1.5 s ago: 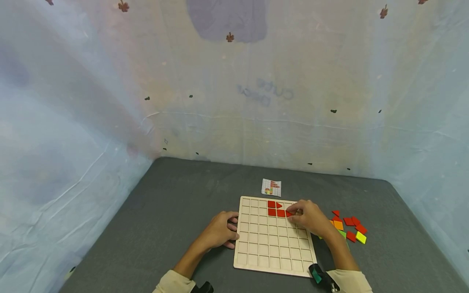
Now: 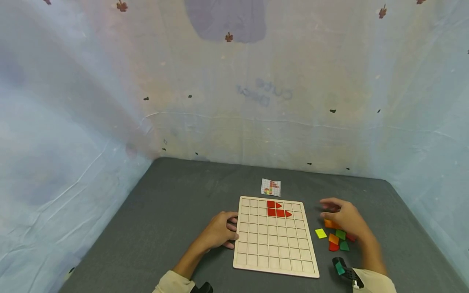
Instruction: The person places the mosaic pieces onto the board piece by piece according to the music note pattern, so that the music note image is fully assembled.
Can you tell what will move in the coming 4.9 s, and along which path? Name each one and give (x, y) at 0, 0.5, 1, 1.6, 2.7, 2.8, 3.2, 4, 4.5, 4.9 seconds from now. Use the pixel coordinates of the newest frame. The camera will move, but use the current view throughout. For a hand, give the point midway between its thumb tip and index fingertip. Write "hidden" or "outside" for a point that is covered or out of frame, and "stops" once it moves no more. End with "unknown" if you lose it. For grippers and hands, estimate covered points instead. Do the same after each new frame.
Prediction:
red square tile: (348, 221) (348, 221) (348, 221) (347, 220) (329, 211) (323, 211) (309, 210) (288, 214) (280, 216) (275, 219)
right hand: (318, 210) (336, 213) (346, 219) (347, 222) (327, 213) (321, 213) (306, 213) (286, 216) (277, 220) (272, 221)

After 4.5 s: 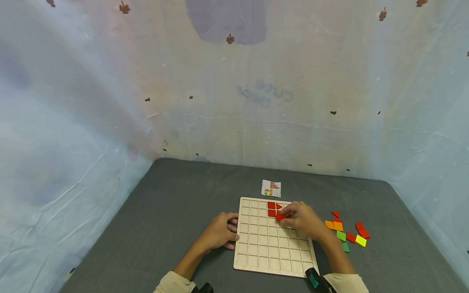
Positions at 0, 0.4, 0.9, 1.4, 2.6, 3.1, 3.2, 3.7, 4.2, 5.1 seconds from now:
red square tile: (281, 217) (275, 220) stops
right hand: (278, 221) (273, 222) (272, 223) (273, 223) (305, 210) (321, 211) (325, 212) (340, 224) (345, 235) (348, 238)

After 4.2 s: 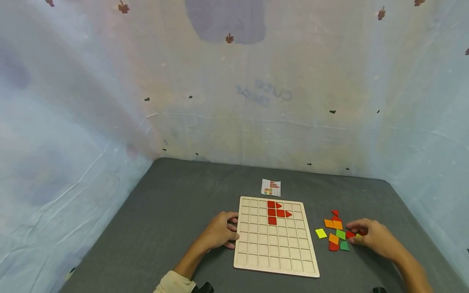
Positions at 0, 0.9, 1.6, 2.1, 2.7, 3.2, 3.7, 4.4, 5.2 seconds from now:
red square tile: (350, 235) (352, 234) (330, 229) (307, 224) (291, 219) (284, 219) stops
right hand: (344, 234) (348, 237) (325, 233) (303, 226) (288, 220) (280, 221) (279, 222) (285, 223) (323, 225)

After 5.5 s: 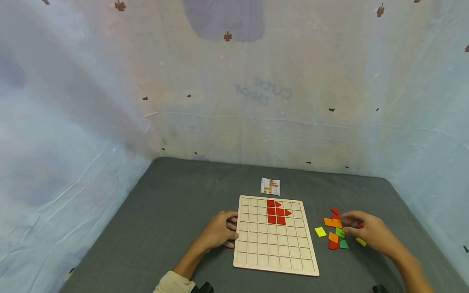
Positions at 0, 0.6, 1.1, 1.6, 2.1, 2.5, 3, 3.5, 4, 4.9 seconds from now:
red square tile: hidden (363, 230) (362, 231) (361, 232) (361, 232) (353, 226) (334, 220) (313, 220) (301, 219) (292, 221)
right hand: (339, 225) (359, 228) (361, 230) (361, 233) (361, 235) (353, 229) (332, 225) (311, 224) (299, 223) (290, 225)

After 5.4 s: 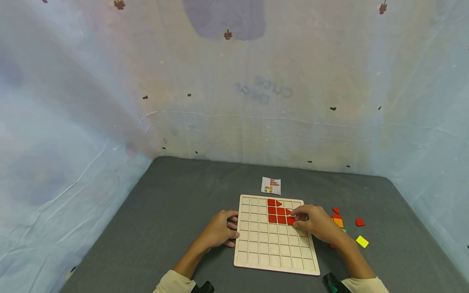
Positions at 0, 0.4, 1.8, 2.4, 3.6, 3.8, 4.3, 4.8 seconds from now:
red triangle tile: (336, 210) (336, 210) (336, 210) (336, 210) (333, 210) (332, 210) (331, 211) (323, 209)
right hand: (289, 222) (291, 216) (308, 212) (327, 211) (328, 212) (329, 212) (328, 214) (320, 213)

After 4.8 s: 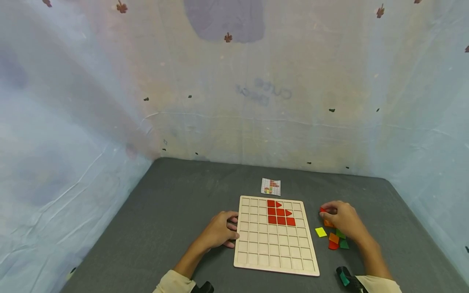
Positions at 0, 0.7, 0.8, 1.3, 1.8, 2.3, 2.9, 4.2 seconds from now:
red triangle tile: (322, 210) (304, 216) (302, 218) (299, 222) stops
right hand: (319, 214) (299, 221) (298, 222) (295, 225) (295, 224) (304, 220) (320, 215) (326, 223)

